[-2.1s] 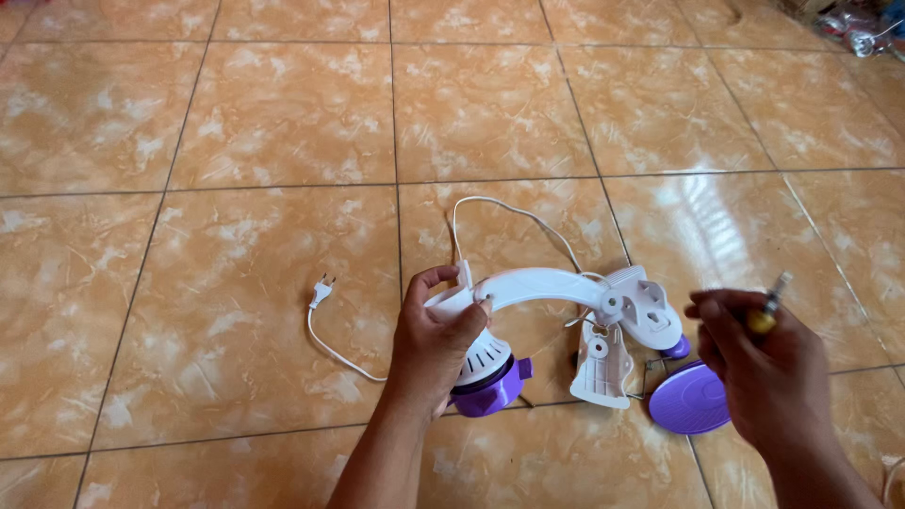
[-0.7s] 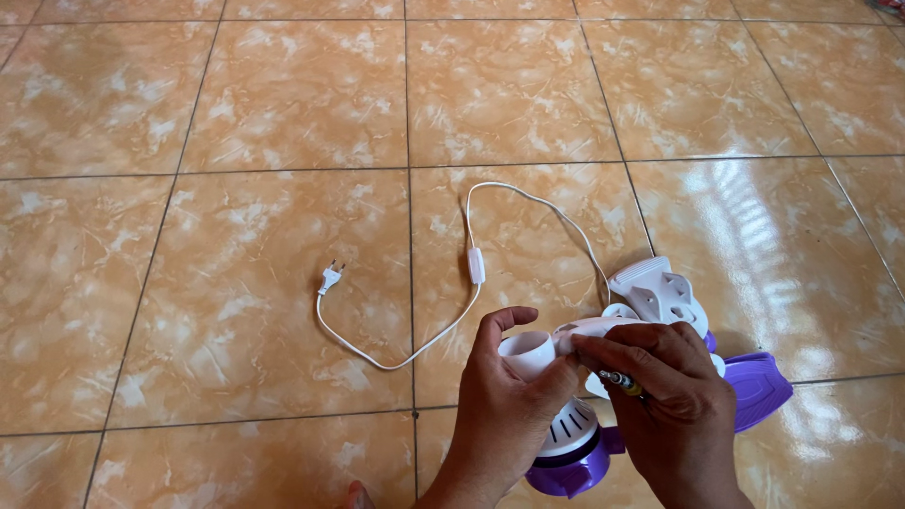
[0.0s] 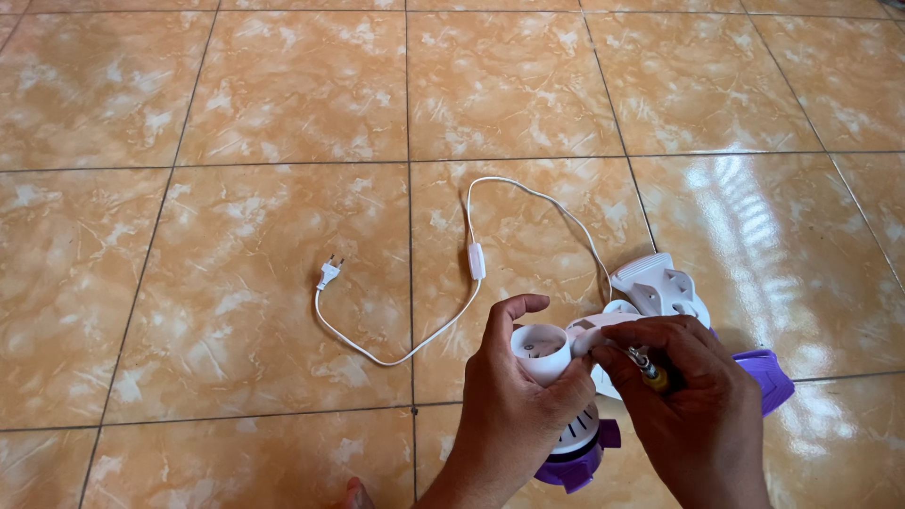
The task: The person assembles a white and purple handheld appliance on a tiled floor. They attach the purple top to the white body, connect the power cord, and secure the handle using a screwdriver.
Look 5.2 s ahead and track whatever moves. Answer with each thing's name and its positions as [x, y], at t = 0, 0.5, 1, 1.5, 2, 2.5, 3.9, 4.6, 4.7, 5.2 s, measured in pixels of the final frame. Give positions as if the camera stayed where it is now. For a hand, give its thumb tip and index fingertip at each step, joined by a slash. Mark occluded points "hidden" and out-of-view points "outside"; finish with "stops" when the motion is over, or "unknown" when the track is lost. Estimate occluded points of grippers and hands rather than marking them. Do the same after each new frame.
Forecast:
white and purple fan body with curved handle and cord: [568, 385] [565, 383] [568, 370] [567, 368] [564, 369] [569, 369] [548, 348] [569, 363] [565, 364] [554, 371]
yellow-handled screwdriver: [652, 373] [640, 386] [629, 391] [641, 383] [646, 386] [656, 372] [604, 368] [619, 387] [622, 385] [641, 379]
left hand: [583, 365]/[546, 307] [580, 358]/[537, 302] [586, 371]/[543, 302] [594, 369]/[547, 304] [592, 367]/[544, 308] [586, 379]/[550, 307] [568, 347]/[518, 287] [589, 371]/[547, 290] [588, 372]/[544, 294] [571, 361]/[529, 300]
right hand: [605, 354]/[612, 336] [600, 369]/[608, 347] [603, 380]/[614, 357] [611, 375]/[618, 346] [606, 373]/[618, 354] [614, 374]/[598, 330] [602, 391]/[595, 343] [633, 417]/[610, 377] [639, 415]/[609, 372] [629, 405]/[600, 355]

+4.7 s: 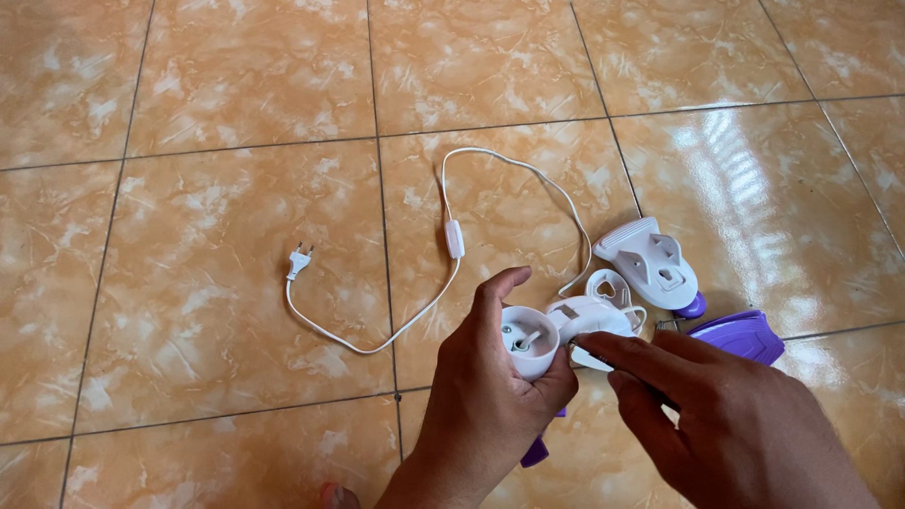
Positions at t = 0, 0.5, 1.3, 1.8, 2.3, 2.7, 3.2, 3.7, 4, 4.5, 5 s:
white and purple fan body with curved handle and cord: [546, 346] [535, 354] [527, 362] [507, 347] [540, 291] [525, 292] [505, 290] [477, 258] [457, 246] [482, 263] [544, 290]
yellow-handled screwdriver: [609, 362] [628, 355] [661, 343] [609, 341] [643, 323] [595, 359] [556, 368] [639, 305] [623, 324] [601, 350] [744, 299]
left hand: [571, 353]/[521, 273] [552, 343]/[507, 279] [546, 366]/[520, 273] [522, 368]/[496, 249] [558, 355]/[550, 320] [557, 345]/[544, 307] [531, 325]/[522, 291] [477, 274]/[462, 242] [435, 257]/[426, 228] [431, 272]/[448, 224] [488, 306]/[501, 256]
right hand: [627, 393]/[596, 349] [616, 384]/[585, 333] [598, 363]/[601, 324] [548, 370]/[559, 344] [573, 312]/[595, 309] [546, 336]/[582, 347] [519, 364]/[536, 355] [600, 295]/[582, 300] [526, 379]/[533, 359] [582, 358]/[599, 352] [728, 270]/[692, 276]

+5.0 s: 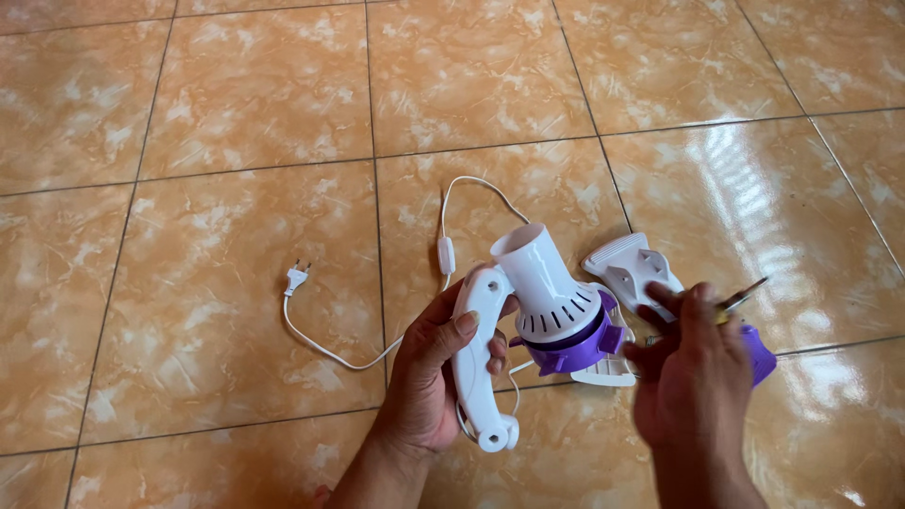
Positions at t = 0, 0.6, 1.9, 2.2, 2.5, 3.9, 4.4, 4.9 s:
white and purple fan body with curved handle and cord: [526, 304] [566, 316] [559, 320] [541, 325] [538, 317] [518, 298] [524, 301] [528, 296]
yellow-handled screwdriver: [721, 312] [711, 332] [730, 308] [596, 333] [573, 342] [571, 323] [571, 323] [582, 324]
small metal bolt: hidden hidden [656, 267] [546, 315] hidden [518, 296] [523, 297] [530, 301]
left hand: [470, 319]/[488, 272] [507, 333]/[529, 290] [509, 334]/[526, 312] [525, 343]/[539, 321] [529, 344]/[538, 321] [507, 323]/[502, 294] [514, 327]/[509, 296] [519, 331]/[508, 291]
right hand: [705, 284]/[672, 290] [703, 313]/[663, 293] [675, 283]/[678, 283] [576, 326]/[570, 304] [568, 341]/[559, 310] [573, 341]/[576, 310] [574, 335]/[575, 309] [582, 331]/[588, 317]

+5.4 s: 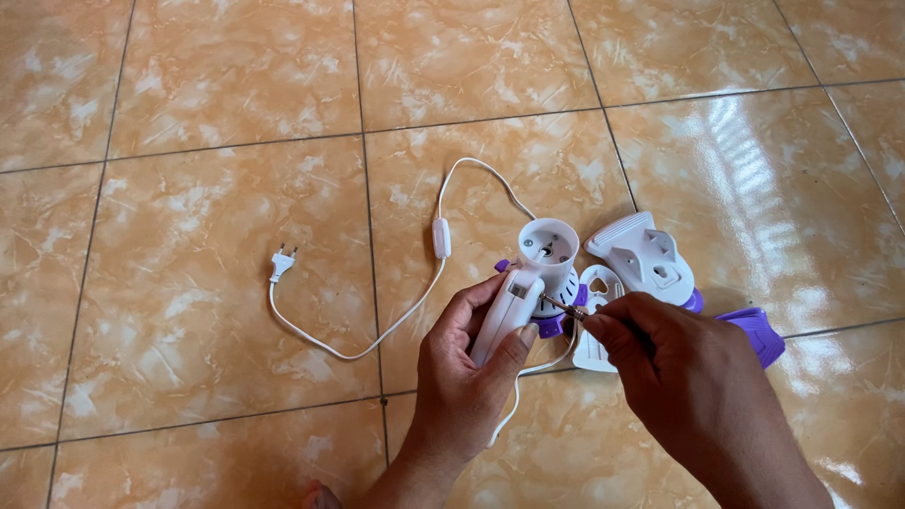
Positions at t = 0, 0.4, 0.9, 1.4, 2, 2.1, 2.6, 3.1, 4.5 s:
white and purple fan body with curved handle and cord: [534, 286] [534, 284] [527, 281] [527, 277] [530, 277] [527, 277] [523, 272] [527, 273] [521, 267]
left hand: [529, 328]/[515, 278] [525, 327]/[513, 278] [523, 322]/[508, 275] [520, 319]/[504, 269] [520, 318]/[508, 267] [519, 318]/[507, 266] [515, 315]/[503, 264] [516, 316]/[507, 263] [505, 311]/[500, 253]
right hand: [595, 327]/[608, 332] [586, 332]/[610, 320] [588, 329]/[612, 314] [585, 330]/[605, 309] [585, 330]/[614, 311] [582, 325]/[605, 310] [576, 326]/[604, 305] [565, 327]/[599, 307] [568, 320]/[590, 312]

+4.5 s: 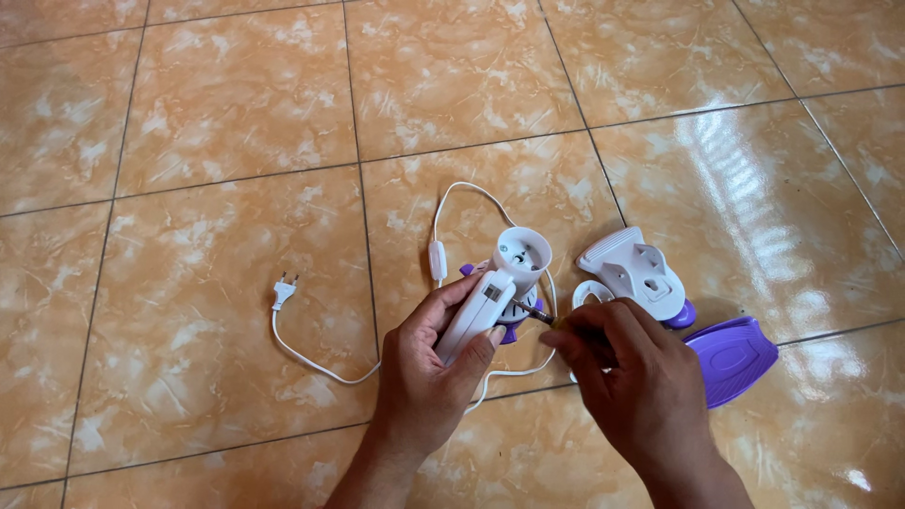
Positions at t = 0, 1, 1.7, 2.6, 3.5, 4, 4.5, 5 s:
right hand: [556, 336]/[577, 327] [555, 345]/[583, 327] [545, 345]/[573, 320] [557, 334]/[565, 325] [544, 344]/[572, 319] [557, 337]/[561, 329] [555, 333]/[568, 329] [542, 347]/[540, 308]

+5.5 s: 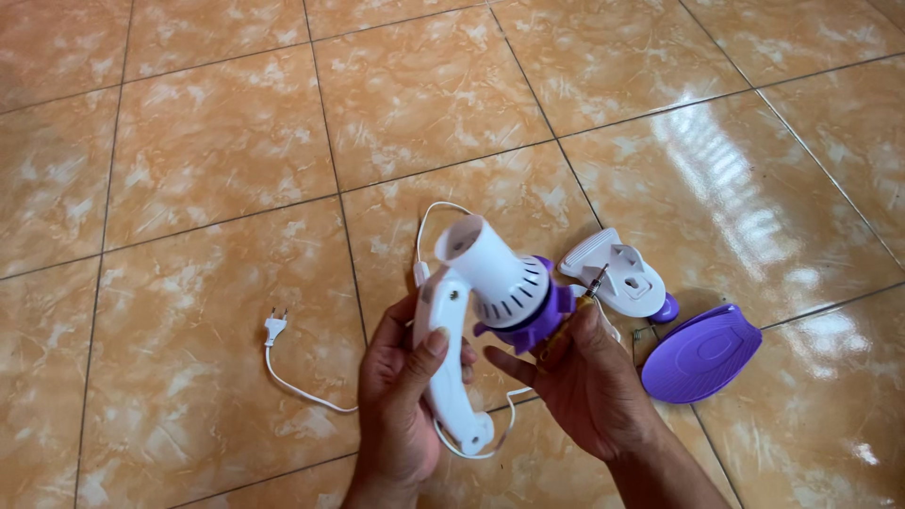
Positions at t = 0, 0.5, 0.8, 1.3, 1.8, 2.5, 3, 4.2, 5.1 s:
white and purple fan body with curved handle and cord: [481, 297] [515, 297] [519, 297] [529, 293] [542, 294] [490, 288] [488, 291] [491, 303] [479, 289]
yellow-handled screwdriver: [577, 311] [621, 288] [625, 285] [648, 275] [667, 269] [548, 325] [530, 332] [506, 342] [528, 336]
small metal bolt: [454, 294] [492, 300] [493, 302] [509, 310] [523, 318] [487, 303] [484, 308] hidden hidden
left hand: [440, 336]/[437, 292] [472, 339]/[474, 292] [476, 339]/[477, 294] [486, 342]/[492, 299] [499, 349]/[506, 310] [468, 339]/[465, 290] [470, 343]/[464, 295] [469, 356]/[462, 301] [466, 340]/[449, 285]
right hand: [595, 315]/[550, 297] [580, 301]/[574, 265] [581, 300]/[578, 262] [601, 296]/[596, 258] [611, 294]/[613, 254] [559, 343]/[558, 326] [529, 348]/[530, 318] [515, 367]/[507, 323] [534, 350]/[550, 359]

